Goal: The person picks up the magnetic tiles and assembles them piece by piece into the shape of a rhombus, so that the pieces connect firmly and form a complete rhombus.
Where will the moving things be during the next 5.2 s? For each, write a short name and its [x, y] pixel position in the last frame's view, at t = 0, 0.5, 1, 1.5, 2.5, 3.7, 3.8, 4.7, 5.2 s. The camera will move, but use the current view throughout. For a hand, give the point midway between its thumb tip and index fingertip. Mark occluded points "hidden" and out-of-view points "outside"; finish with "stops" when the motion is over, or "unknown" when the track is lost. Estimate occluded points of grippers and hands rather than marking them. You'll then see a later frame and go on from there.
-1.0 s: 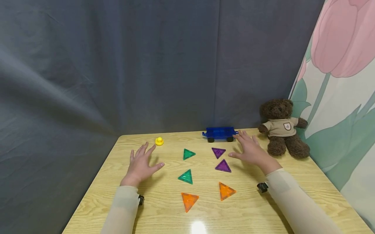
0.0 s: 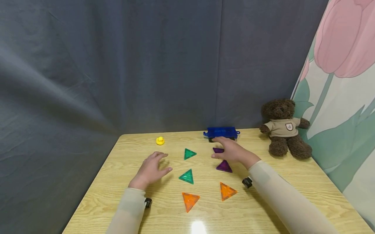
green triangular magnetic tile: [187, 177] [187, 177] [187, 177] [188, 176] [184, 174] [177, 165] stops
green triangular magnetic tile: [189, 153] [189, 153] [189, 153] [189, 153] [190, 154] [195, 155] stops
left hand: [174, 162] [179, 166] [185, 173] [188, 176] [184, 178] [179, 170] stops
right hand: [216, 148] [210, 149] [206, 153] [201, 157] [201, 158] [205, 160] [205, 161] [203, 155] [200, 157]

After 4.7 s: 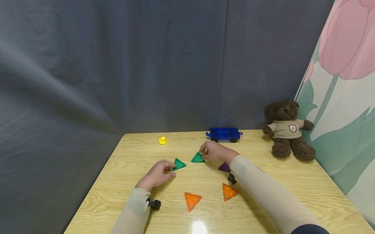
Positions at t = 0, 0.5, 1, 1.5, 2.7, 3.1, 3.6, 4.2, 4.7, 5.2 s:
green triangular magnetic tile: [198, 159] [198, 159] [198, 158] [200, 157] [197, 154] [194, 153] [191, 155] [187, 159] [185, 160] [186, 162]
right hand: [205, 156] [203, 158] [203, 158] [204, 156] [205, 154] [200, 154] [198, 155] [194, 158] [194, 163] [196, 164]

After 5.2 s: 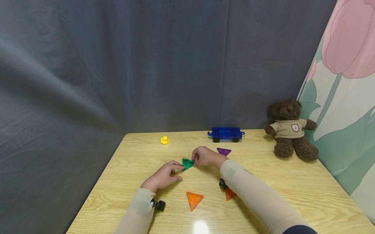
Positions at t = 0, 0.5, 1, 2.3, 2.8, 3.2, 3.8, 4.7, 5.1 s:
orange triangular magnetic tile: [194, 200] [194, 200] [194, 200] [194, 200] [194, 200] [194, 200] [194, 200] [192, 195] [192, 191]
left hand: [188, 172] [188, 172] [188, 172] [190, 180] [196, 188] [200, 196] [200, 201] [198, 198] [197, 191]

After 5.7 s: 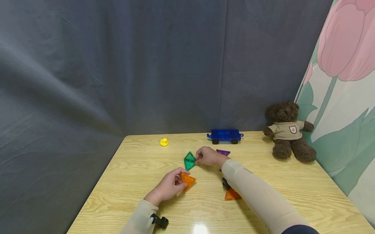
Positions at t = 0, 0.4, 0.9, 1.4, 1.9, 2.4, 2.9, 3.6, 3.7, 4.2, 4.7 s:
orange triangular magnetic tile: [187, 181] [179, 171] [176, 166] [176, 164] [179, 163] stops
left hand: [193, 179] [183, 171] [178, 168] [179, 165] [182, 164] [182, 164] [182, 163] [182, 163] stops

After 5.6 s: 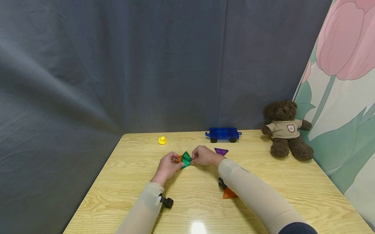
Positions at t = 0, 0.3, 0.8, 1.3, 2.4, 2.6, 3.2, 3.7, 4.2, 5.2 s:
right hand: [197, 163] [197, 164] [196, 164] [196, 164] [197, 163] [199, 163] [210, 161] [222, 162] [227, 162] [231, 166]

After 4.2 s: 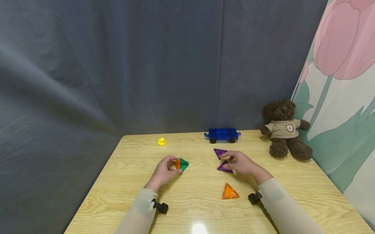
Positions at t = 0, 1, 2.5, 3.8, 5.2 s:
purple triangular magnetic tile: [225, 168] [226, 167] [233, 163] [242, 152] [246, 148]
left hand: [184, 164] [182, 164] [181, 163] [185, 157] [227, 188]
right hand: [226, 162] [230, 167] [238, 161] [248, 151] [253, 147]

